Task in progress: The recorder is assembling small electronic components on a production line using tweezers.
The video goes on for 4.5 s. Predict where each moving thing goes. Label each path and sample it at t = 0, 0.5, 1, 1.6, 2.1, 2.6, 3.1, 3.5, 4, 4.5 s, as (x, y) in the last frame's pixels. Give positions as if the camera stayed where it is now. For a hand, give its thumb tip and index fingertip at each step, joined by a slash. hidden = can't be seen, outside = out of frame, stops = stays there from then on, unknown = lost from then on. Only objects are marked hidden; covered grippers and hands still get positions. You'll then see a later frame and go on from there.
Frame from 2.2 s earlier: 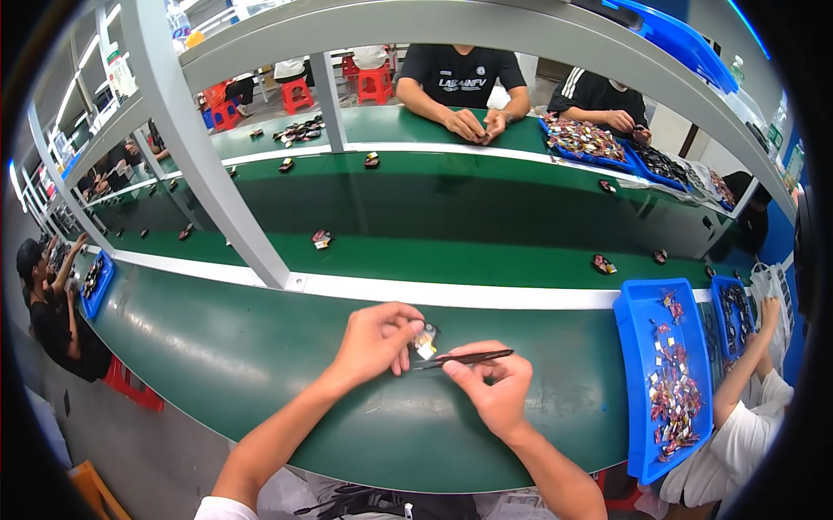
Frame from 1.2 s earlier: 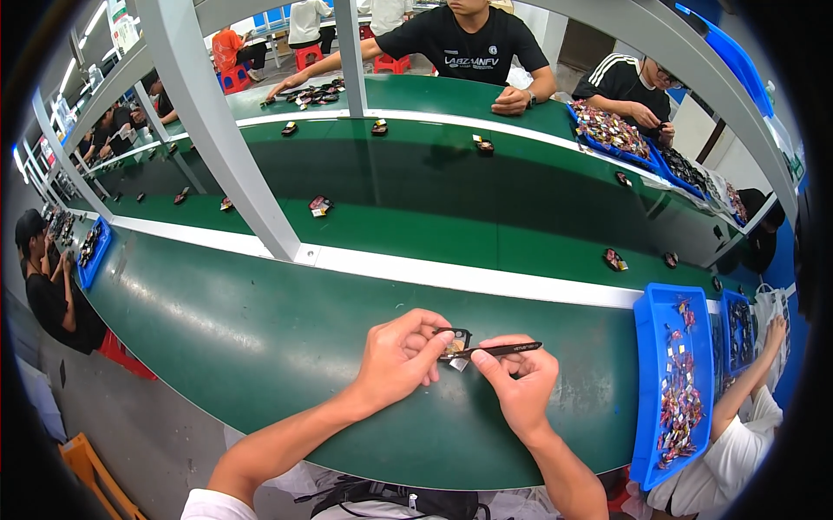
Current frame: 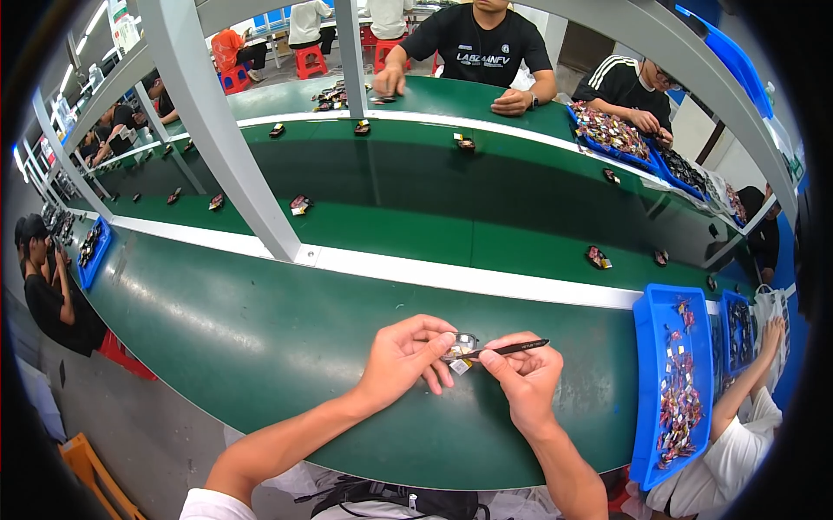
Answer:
black tweezers: (501, 350) (494, 362) (494, 356) (491, 358) (492, 358) (479, 365) (473, 372) (464, 375) (487, 361) (518, 333)
small black electronic module: (462, 350) (461, 351) (460, 349) (454, 352) (452, 350) (449, 349) (446, 350) (444, 348) (461, 331) (460, 319)
right hand: (485, 352)/(493, 343) (474, 360)/(483, 357) (476, 359)/(483, 355) (472, 361)/(479, 358) (471, 357)/(478, 349) (458, 364)/(466, 355) (454, 367)/(458, 366) (451, 368)/(450, 372) (475, 359)/(478, 349) (509, 338)/(511, 328)

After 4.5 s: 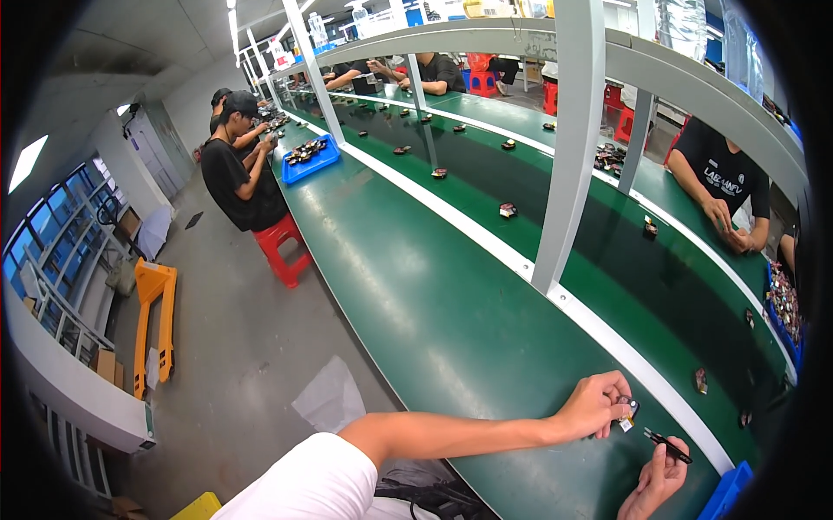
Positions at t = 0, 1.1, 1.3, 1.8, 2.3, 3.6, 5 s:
black tweezers: (666, 446) (651, 452) (651, 452) (647, 445) (648, 445) (656, 458) (652, 462)
small black electronic module: (626, 412) (677, 411) (704, 387) (682, 322) (644, 275) stops
small black electronic module: (700, 380) (700, 380) (700, 380) (700, 380) (700, 380) (634, 432) (634, 442)
left hand: (626, 407)/(624, 400) (617, 387)/(613, 374) (625, 339)/(621, 332) (619, 276)/(616, 273) (614, 248)/(614, 239) (623, 423)/(626, 416) (619, 443)/(629, 433)
right hand: (660, 446)/(664, 439) (641, 447)/(646, 445) (641, 446)/(648, 440) (638, 444)/(644, 436) (640, 441)/(639, 449) (642, 456)/(651, 452) (638, 460)/(643, 455)

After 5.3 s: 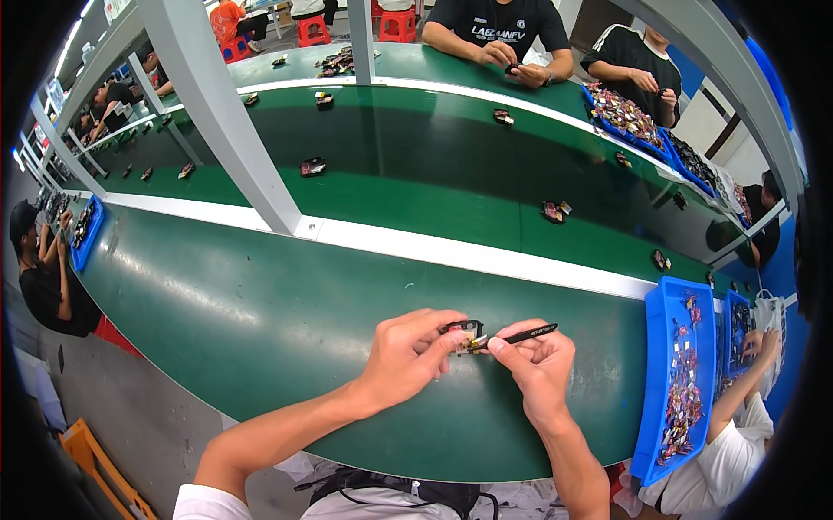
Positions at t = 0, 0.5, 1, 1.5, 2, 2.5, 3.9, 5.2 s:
black tweezers: (518, 337) (517, 355) (515, 354) (515, 355) (507, 364) (504, 367) (500, 345) (534, 330)
small black electronic module: (465, 335) (473, 342) (472, 336) (466, 333) (467, 336) (468, 338) (331, 172) (331, 172)
small black electronic module: (556, 211) (556, 211) (556, 211) (556, 211) (556, 211) (556, 211) (556, 211) (468, 264)
left hand: (457, 335)/(462, 318) (458, 330)/(471, 326) (456, 328)/(469, 317) (452, 326)/(464, 314) (454, 328)/(465, 316) (455, 328)/(467, 318) (417, 167)/(414, 162) (443, 278)/(450, 279)
right hand: (495, 342)/(500, 333) (492, 353)/(501, 351) (490, 348)/(499, 346) (487, 353)/(498, 346) (481, 358)/(492, 355) (481, 359)/(486, 360) (485, 343)/(493, 343) (517, 329)/(522, 319)

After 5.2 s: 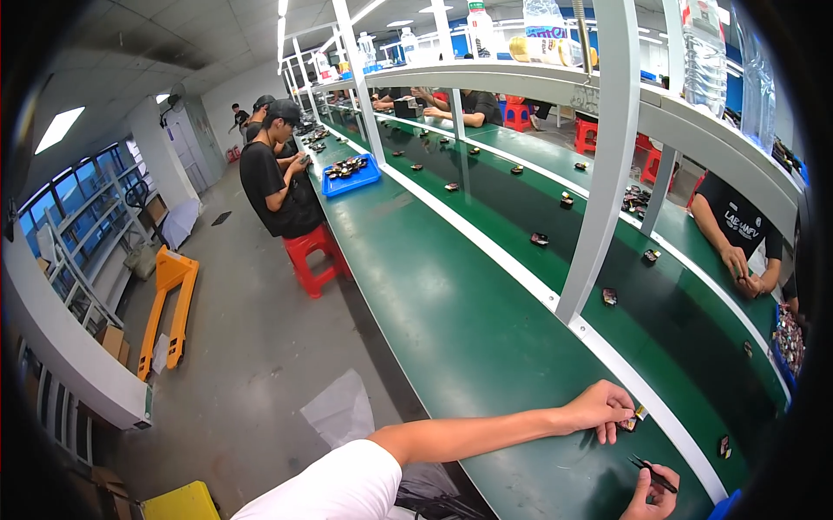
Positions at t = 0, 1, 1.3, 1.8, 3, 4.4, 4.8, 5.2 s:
black tweezers: (655, 476) (640, 481) (637, 483) (643, 479) (641, 489) (649, 500) (642, 506) (640, 508)
small black electronic module: (631, 417) (658, 432) (664, 437) (669, 442) (665, 451) (675, 467) (670, 473) (667, 479)
left hand: (630, 411)/(630, 415) (616, 446)/(621, 442) (615, 449)/(622, 445) (616, 457)/(626, 452) (623, 454)/(628, 456) (635, 473)/(643, 466) (635, 477)/(643, 471) (632, 479)/(640, 473)
right hand: (647, 470)/(654, 464) (632, 479)/(640, 478) (627, 476)/(635, 474) (630, 475)/(636, 473) (630, 481)/(637, 481) (638, 493)/(647, 491) (638, 499)/(641, 501) (635, 501)/(636, 502)

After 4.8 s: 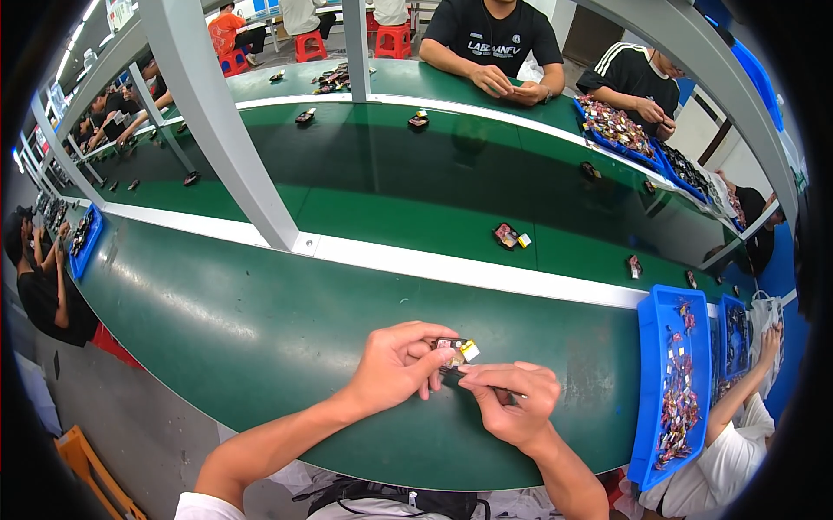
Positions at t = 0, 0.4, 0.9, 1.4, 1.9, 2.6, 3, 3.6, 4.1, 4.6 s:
black tweezers: (484, 382) (487, 382) (499, 365) (483, 366) (502, 357) (507, 354) (509, 354) (517, 354) (521, 369) (526, 374)
small black electronic module: (453, 356) (467, 360) (401, 197) (329, 192) stops
small black electronic module: (509, 237) (509, 237) (509, 237) (480, 237) (465, 305) (460, 355) (465, 356) (477, 361) (485, 362) (500, 365)
left hand: (449, 353)/(457, 337) (451, 352)/(458, 340) (371, 190)/(365, 180) (462, 222)/(463, 213) (437, 282)/(438, 270) (443, 342)/(448, 329) (446, 344)/(449, 331) (458, 346)/(466, 329) (461, 346)/(474, 333) (467, 347)/(481, 328)
right hand: (472, 376)/(476, 379) (473, 377)/(472, 381) (477, 361)/(487, 359) (465, 362)/(474, 359) (481, 358)/(492, 352) (482, 358)/(491, 351) (487, 357)/(497, 350) (496, 357)/(503, 350) (498, 368)/(508, 366) (501, 369)/(510, 367)

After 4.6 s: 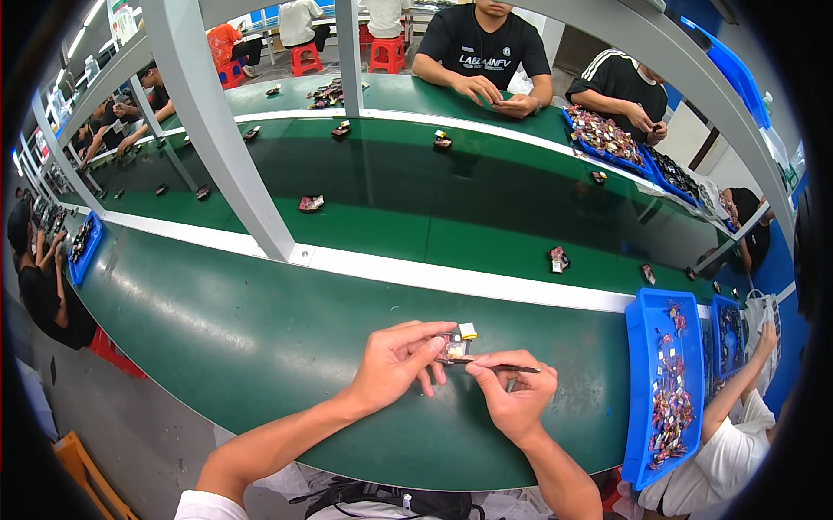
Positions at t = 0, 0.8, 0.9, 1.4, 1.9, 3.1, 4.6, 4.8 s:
black tweezers: (496, 367) (500, 368) (501, 370) (497, 384) (483, 384) (494, 384) (548, 357) (555, 361)
small black electronic module: (454, 346) (461, 347) (461, 348) (464, 353) (461, 355) (359, 211) stops
small black electronic module: (558, 260) (558, 260) (558, 260) (558, 260) (558, 260) (516, 257) (480, 369) (491, 374)
left hand: (440, 342)/(454, 325) (447, 344)/(459, 328) (447, 343)/(460, 327) (460, 355)/(466, 336) (452, 352)/(457, 341) (510, 244)/(504, 240) (484, 333)/(487, 333) (493, 338)/(498, 335)
right hand: (473, 362)/(480, 360) (477, 366)/(487, 361) (477, 367)/(487, 364) (475, 377)/(479, 380) (471, 377)/(471, 380) (475, 374)/(486, 374) (537, 360)/(539, 354) (539, 363)/(544, 352)

